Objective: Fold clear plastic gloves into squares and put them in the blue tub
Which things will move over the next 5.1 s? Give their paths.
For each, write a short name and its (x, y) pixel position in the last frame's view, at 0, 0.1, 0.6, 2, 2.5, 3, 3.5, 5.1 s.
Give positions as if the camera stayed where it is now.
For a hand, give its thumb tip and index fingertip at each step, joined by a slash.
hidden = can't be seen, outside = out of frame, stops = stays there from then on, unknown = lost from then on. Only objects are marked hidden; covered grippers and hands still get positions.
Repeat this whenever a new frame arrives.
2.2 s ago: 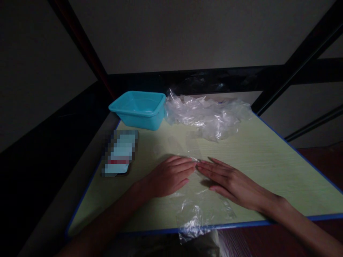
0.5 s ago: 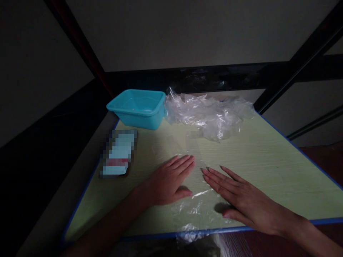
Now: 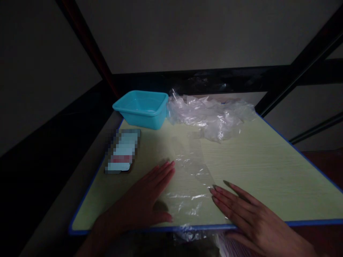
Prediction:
left hand: (170, 221)/(175, 171) (170, 234)/(175, 175) (166, 233)/(177, 187) (170, 205)/(186, 198) (171, 199)/(181, 183) (165, 192)/(176, 185) (167, 189)/(176, 179) (167, 177)/(171, 180)
right hand: (224, 229)/(211, 202) (223, 230)/(210, 206) (224, 217)/(206, 201) (217, 188)/(200, 180) (213, 184)/(196, 178) (214, 182)/(197, 178) (213, 182)/(196, 177) (206, 177)/(195, 176)

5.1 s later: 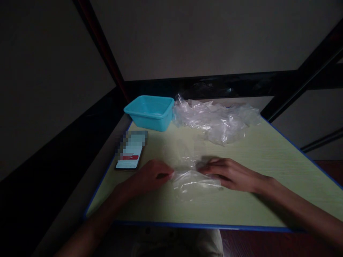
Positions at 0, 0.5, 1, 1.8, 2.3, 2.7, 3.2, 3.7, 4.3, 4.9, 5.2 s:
clear plastic glove: (190, 178) (189, 177) (190, 179) (191, 180) (184, 175) (188, 155) (186, 156) stops
left hand: (172, 176)/(175, 179) (173, 179)/(176, 179) (174, 181)/(179, 177) (186, 178)/(193, 173) (184, 168)/(190, 172) (184, 164)/(185, 159) (180, 147)/(187, 158) (157, 141)/(160, 140) (188, 192)/(188, 167) (178, 187)/(185, 166) (200, 196)/(205, 169)
right hand: (209, 177)/(198, 176) (208, 180)/(199, 179) (205, 183)/(192, 176) (213, 196)/(204, 189) (205, 184)/(202, 190) (194, 136)/(199, 144) (191, 137)/(190, 139) (205, 189)/(194, 164) (203, 202)/(193, 170) (214, 175)/(204, 158) (216, 164)/(203, 154)

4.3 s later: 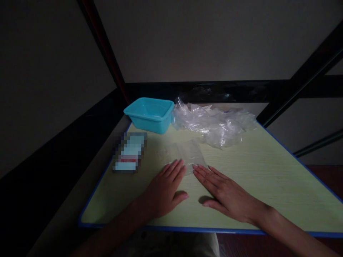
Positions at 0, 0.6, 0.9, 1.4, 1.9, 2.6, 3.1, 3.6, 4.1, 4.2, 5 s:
clear plastic glove: (185, 159) (185, 160) (184, 158) (185, 160) (182, 160) (181, 161) (180, 160) (179, 161) (180, 160) (180, 160) (180, 155)
left hand: (186, 195)/(187, 169) (176, 190)/(184, 168) (198, 199)/(204, 172) (188, 187)/(190, 161) (173, 173)/(171, 150) (178, 162)/(179, 148) (164, 148)/(163, 133) (163, 148)/(168, 137) (175, 177)/(176, 171) (177, 183)/(178, 173) (163, 156)/(164, 160)
right hand: (201, 204)/(192, 173) (212, 178)/(202, 160) (214, 167)/(201, 157) (214, 167)/(200, 158) (212, 165)/(197, 154) (186, 164)/(184, 149) (195, 159)/(188, 147) (190, 169)/(182, 156) (191, 178)/(182, 174) (194, 176)/(182, 173) (198, 164)/(194, 159)

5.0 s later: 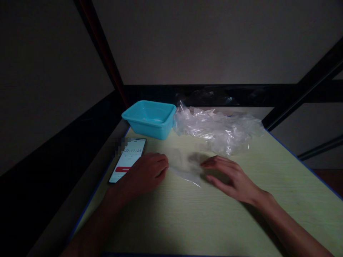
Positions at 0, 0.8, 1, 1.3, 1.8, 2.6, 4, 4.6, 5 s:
clear plastic glove: (184, 166) (194, 172) (199, 186) (188, 182) (189, 174) (188, 172) (188, 175) (183, 179) (183, 179)
left hand: (165, 167)/(167, 171) (171, 170)/(171, 174) (175, 165)/(170, 170) (172, 161)/(170, 156) (165, 157)/(166, 148) (168, 172)/(175, 172) (161, 167)/(172, 158) (158, 158)/(164, 151) (165, 163)/(165, 152)
right hand: (206, 179)/(201, 172) (214, 166)/(213, 170) (214, 159)/(215, 162) (202, 163)/(202, 158) (205, 161)/(206, 159) (190, 216)/(184, 199) (208, 179)/(202, 180) (207, 191)/(210, 197) (200, 165)/(198, 158)

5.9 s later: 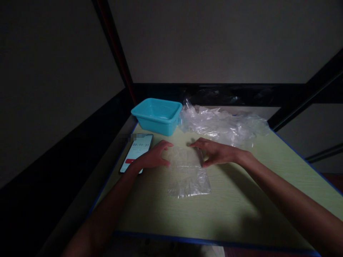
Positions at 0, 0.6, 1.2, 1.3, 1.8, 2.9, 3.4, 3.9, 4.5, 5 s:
clear plastic glove: (188, 171) (188, 171) (188, 174) (188, 174) (189, 173) (195, 174) stops
left hand: (169, 165)/(175, 147) (170, 163)/(176, 146) (170, 166)/(178, 148) (171, 166)/(179, 147) (171, 166)/(180, 146) (174, 162)/(185, 153) (177, 165)/(178, 171) (188, 174)/(189, 177) (194, 175)/(196, 172) (199, 185)/(200, 162)
right hand: (203, 166)/(187, 147) (202, 166)/(184, 146) (201, 168)/(186, 147) (202, 168)/(187, 147) (202, 168)/(192, 147) (210, 163)/(202, 154) (212, 166)/(207, 173) (211, 168)/(202, 165) (208, 184)/(203, 151) (198, 196)/(195, 160)

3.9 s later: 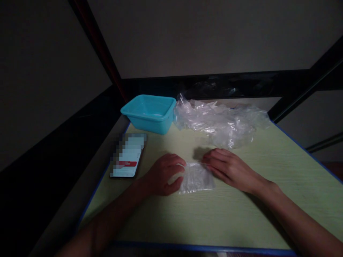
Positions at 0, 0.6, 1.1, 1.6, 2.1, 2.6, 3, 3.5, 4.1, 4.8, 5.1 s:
clear plastic glove: (192, 177) (194, 177) (193, 176) (193, 177) (193, 177) (194, 177) (193, 177) (193, 178) (187, 168) (183, 163) (182, 164)
left hand: (182, 176)/(184, 179) (189, 177)/(191, 173) (195, 186)/(196, 161) (200, 188)/(194, 162) (196, 192)/(189, 163) (195, 195)/(187, 163) (196, 196)/(187, 164) (193, 196)/(192, 164) (176, 171)/(176, 151) (179, 177)/(183, 157) (183, 186)/(185, 166)
right hand: (207, 168)/(199, 164) (205, 185)/(198, 150) (194, 198)/(190, 160) (193, 197)/(190, 162) (196, 199)/(193, 162) (210, 200)/(210, 166) (219, 223)/(205, 184) (225, 208)/(211, 191) (207, 215)/(196, 197) (196, 181)/(191, 178) (191, 184)/(189, 183)

